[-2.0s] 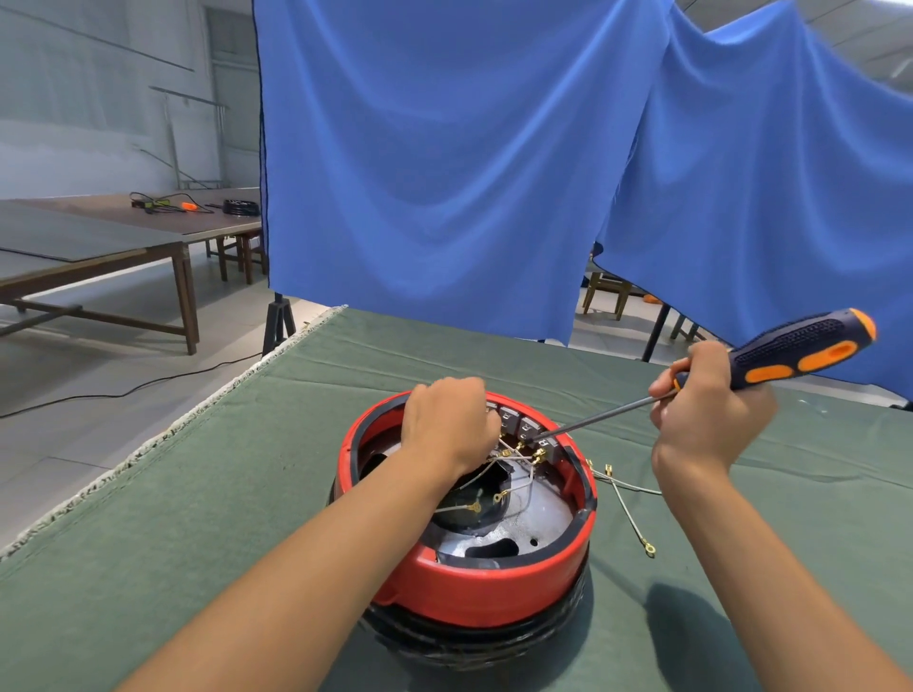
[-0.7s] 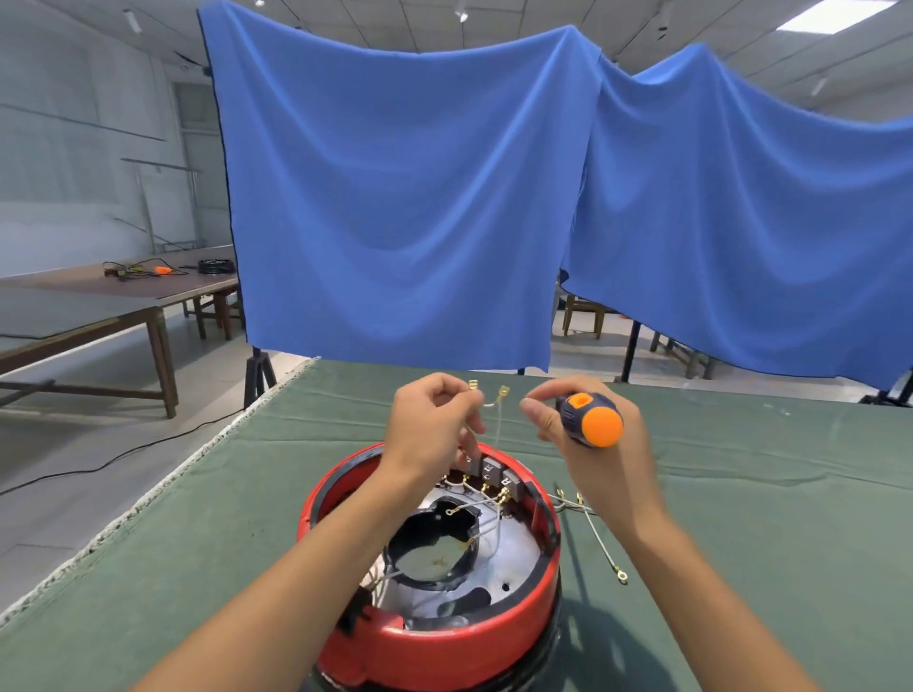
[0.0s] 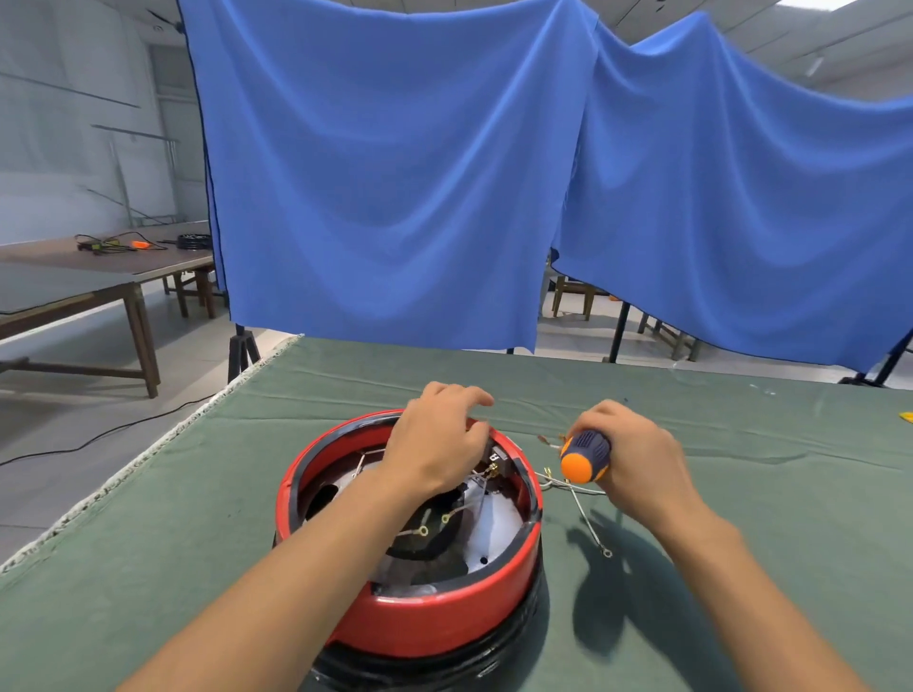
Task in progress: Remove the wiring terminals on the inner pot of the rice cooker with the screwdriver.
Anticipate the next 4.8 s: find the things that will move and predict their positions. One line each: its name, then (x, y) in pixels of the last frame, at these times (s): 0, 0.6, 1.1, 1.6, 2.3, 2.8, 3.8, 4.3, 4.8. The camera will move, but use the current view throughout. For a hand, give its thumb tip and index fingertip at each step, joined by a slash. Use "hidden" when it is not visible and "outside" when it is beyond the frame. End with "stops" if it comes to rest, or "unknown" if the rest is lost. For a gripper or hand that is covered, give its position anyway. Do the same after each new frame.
navy and orange screwdriver: (588, 452) (622, 411) (690, 379) (622, 415) (617, 355) (631, 381) (631, 380) (649, 370) (515, 437)
short white wire with brass terminals: (553, 447) (567, 490) (567, 490) (567, 490) (567, 490) (567, 490) (567, 490) (567, 490) hidden
short white wire with brass terminals: hidden hidden hidden hidden hidden hidden hidden (462, 465) (475, 440)
left hand: (477, 418)/(490, 398) (483, 432)/(491, 414) (460, 418)/(477, 408) (451, 447)/(460, 452) (467, 465)/(462, 471) (466, 464)/(462, 467) (464, 468)/(462, 472) (461, 420)/(456, 441) (471, 418)/(466, 449)
right hand: (581, 461)/(566, 446) (565, 400)/(574, 417) (651, 346)/(632, 381) (587, 385)/(573, 413) (596, 337)/(589, 363) (601, 354)/(580, 372) (608, 358)/(590, 379) (630, 329)/(619, 356) (484, 439)/(471, 416)

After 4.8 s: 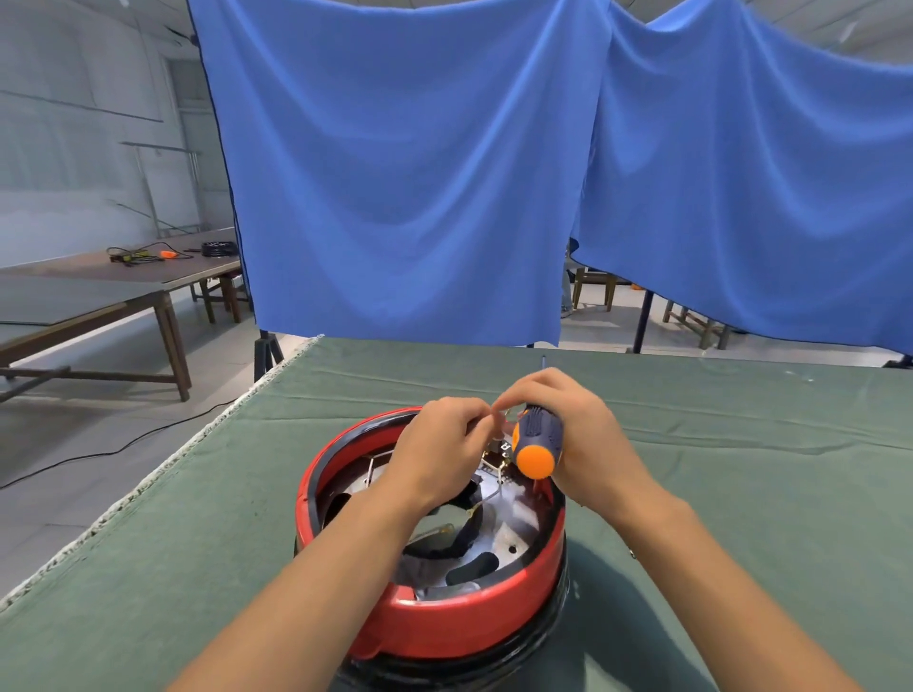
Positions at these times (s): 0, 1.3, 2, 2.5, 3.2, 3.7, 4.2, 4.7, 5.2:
navy and orange screwdriver: (539, 431) (624, 459) (655, 370) (582, 395) (595, 400) (594, 409) (571, 345) (560, 320) (554, 342)
short white wire with brass terminals: (498, 435) (586, 478) (597, 481) hidden hidden hidden hidden hidden hidden
left hand: (493, 413)/(489, 445) (427, 434)/(473, 415) (391, 439)/(418, 394) (416, 420)/(424, 408) (416, 430)/(447, 392) (416, 431)/(447, 387) (410, 430)/(430, 405) (415, 430)/(435, 401) (413, 431)/(435, 397)
right hand: (508, 434)/(493, 411) (604, 468)/(599, 455) (622, 343)/(608, 363) (551, 374)/(545, 400) (571, 375)/(562, 403) (576, 380)/(564, 405) (554, 328)/(539, 354) (550, 293)/(539, 310) (530, 325)/(526, 356)

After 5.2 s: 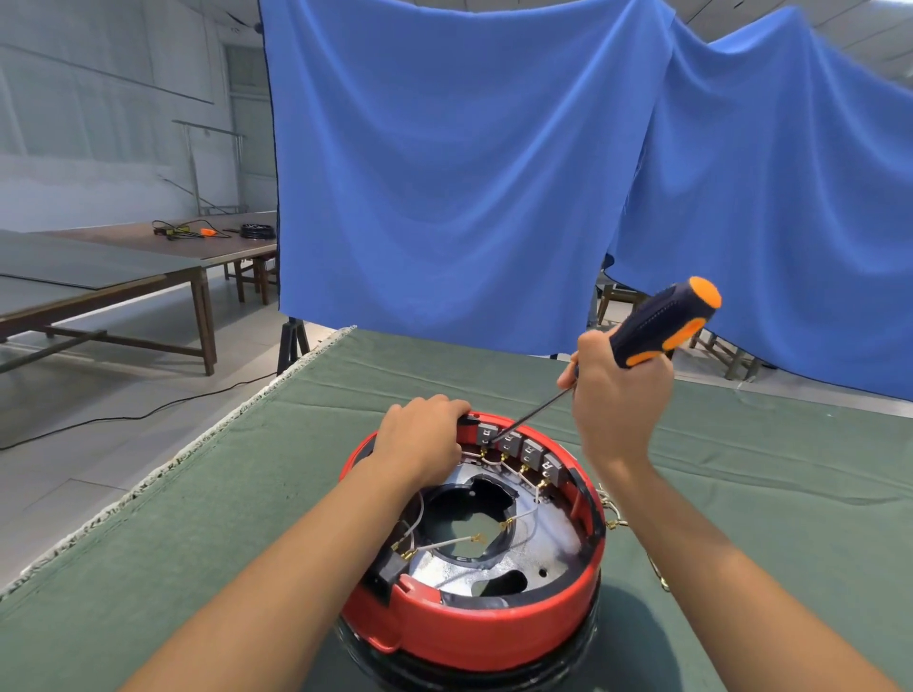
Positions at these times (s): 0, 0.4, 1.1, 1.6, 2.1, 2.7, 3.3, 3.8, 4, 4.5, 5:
navy and orange screwdriver: (606, 361) (580, 322) (637, 414) (596, 330) (634, 396) (600, 334) (634, 377) (619, 355) (611, 345) (623, 340) (687, 396)
red and black rice cooker body: (469, 549) (469, 549) (469, 549) (469, 549) (469, 549) (469, 549) (469, 549) (469, 549) (469, 549) (469, 549) (474, 568)
left hand: (446, 433)/(469, 401) (447, 432)/(470, 402) (445, 432)/(470, 400) (448, 434)/(471, 401) (450, 437)/(470, 405) (445, 433)/(470, 404) (447, 435)/(472, 406) (446, 436)/(469, 406) (448, 435)/(471, 408) (451, 440)/(471, 408) (472, 442)/(490, 406)
right hand: (583, 341)/(576, 372) (568, 295)/(580, 314) (616, 385)/(606, 408) (587, 307)/(584, 325) (612, 368)/(591, 388) (591, 310)/(586, 327) (622, 350)/(612, 370) (615, 329)/(613, 352) (609, 316)/(603, 332) (607, 317)/(601, 335) (660, 358)/(646, 377)

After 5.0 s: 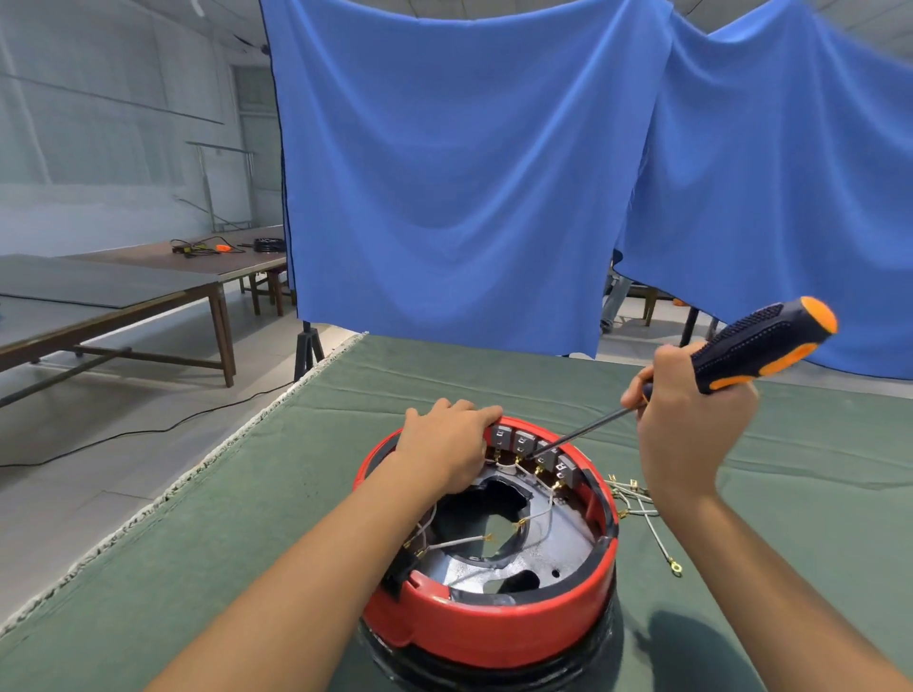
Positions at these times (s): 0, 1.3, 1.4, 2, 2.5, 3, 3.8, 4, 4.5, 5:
navy and orange screwdriver: (682, 382) (682, 405) (683, 405) (677, 408) (662, 406) (626, 343) (639, 366) (622, 346) (639, 363) (650, 405)
red and black rice cooker body: (486, 556) (497, 575) (496, 577) (496, 566) stops
left hand: (481, 439)/(498, 403) (515, 419)/(478, 444) (514, 417)/(478, 443) (509, 413)/(473, 439) (507, 412)/(477, 435) (494, 404)/(478, 432) stops
right hand: (656, 347)/(641, 365) (658, 373)/(643, 395) (658, 372)/(644, 394) (658, 376)/(647, 402) (642, 372)/(629, 398) (614, 315)/(612, 336) (621, 340)/(603, 367) (612, 318)/(610, 331) (624, 336)/(611, 361) (625, 375)/(610, 399)

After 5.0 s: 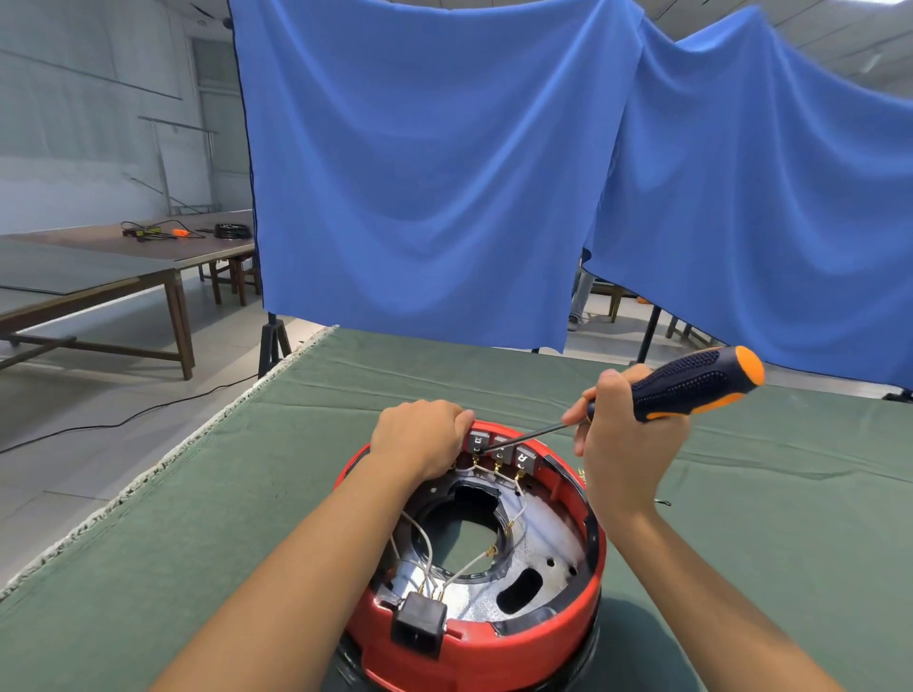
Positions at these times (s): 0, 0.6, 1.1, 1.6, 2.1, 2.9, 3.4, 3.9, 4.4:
navy and orange screwdriver: (623, 405) (589, 334) (626, 356) (630, 388) (626, 382) (632, 392) (613, 359) (608, 352) (634, 408)
right hand: (600, 375)/(586, 399) (581, 311)/(581, 324) (610, 327)/(606, 352) (616, 358)/(592, 377) (618, 355)/(601, 375) (619, 362)/(596, 383) (607, 331)/(608, 357) (600, 324)/(598, 346) (612, 382)/(595, 400)

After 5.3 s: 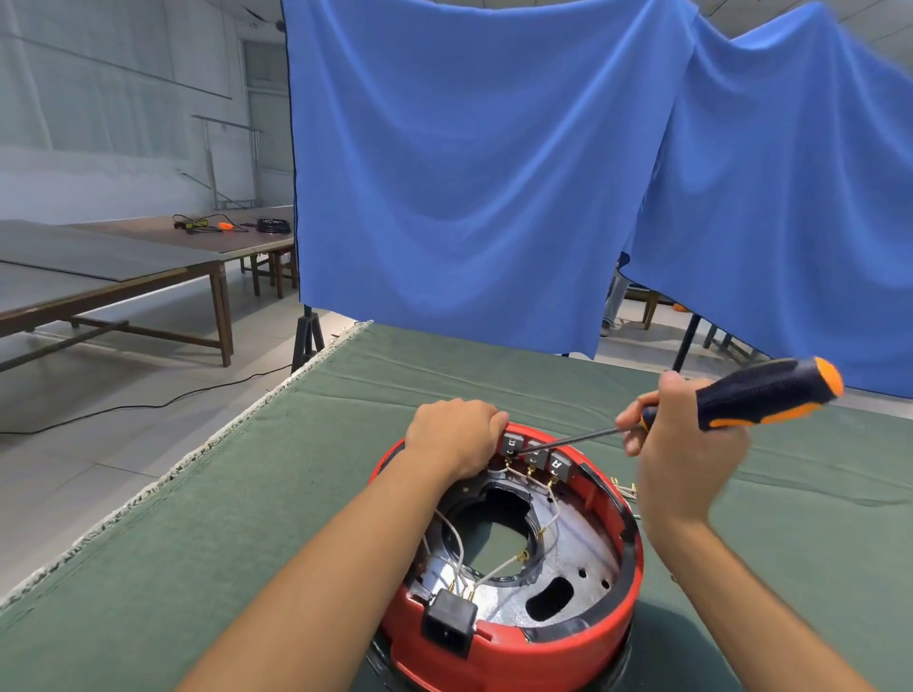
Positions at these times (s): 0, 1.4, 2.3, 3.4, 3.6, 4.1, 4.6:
navy and orange screwdriver: (676, 412) (662, 395) (629, 340) (685, 420) (677, 419) (652, 425) (598, 433)
red and black rice cooker body: (504, 565) (504, 565) (504, 565) (500, 575) (526, 574) (548, 582) (551, 585)
left hand: (504, 403)/(486, 429) (503, 404)/(486, 426) (502, 404)/(484, 430) (503, 421)/(504, 424) (489, 420)/(475, 437) (495, 421)/(459, 458) (496, 421)/(478, 455)
right hand: (660, 381)/(642, 407) (637, 364)/(615, 385) (618, 316)/(620, 327) (661, 382)/(639, 409) (650, 381)/(629, 403) (621, 391)/(601, 420) (563, 402)/(565, 433)

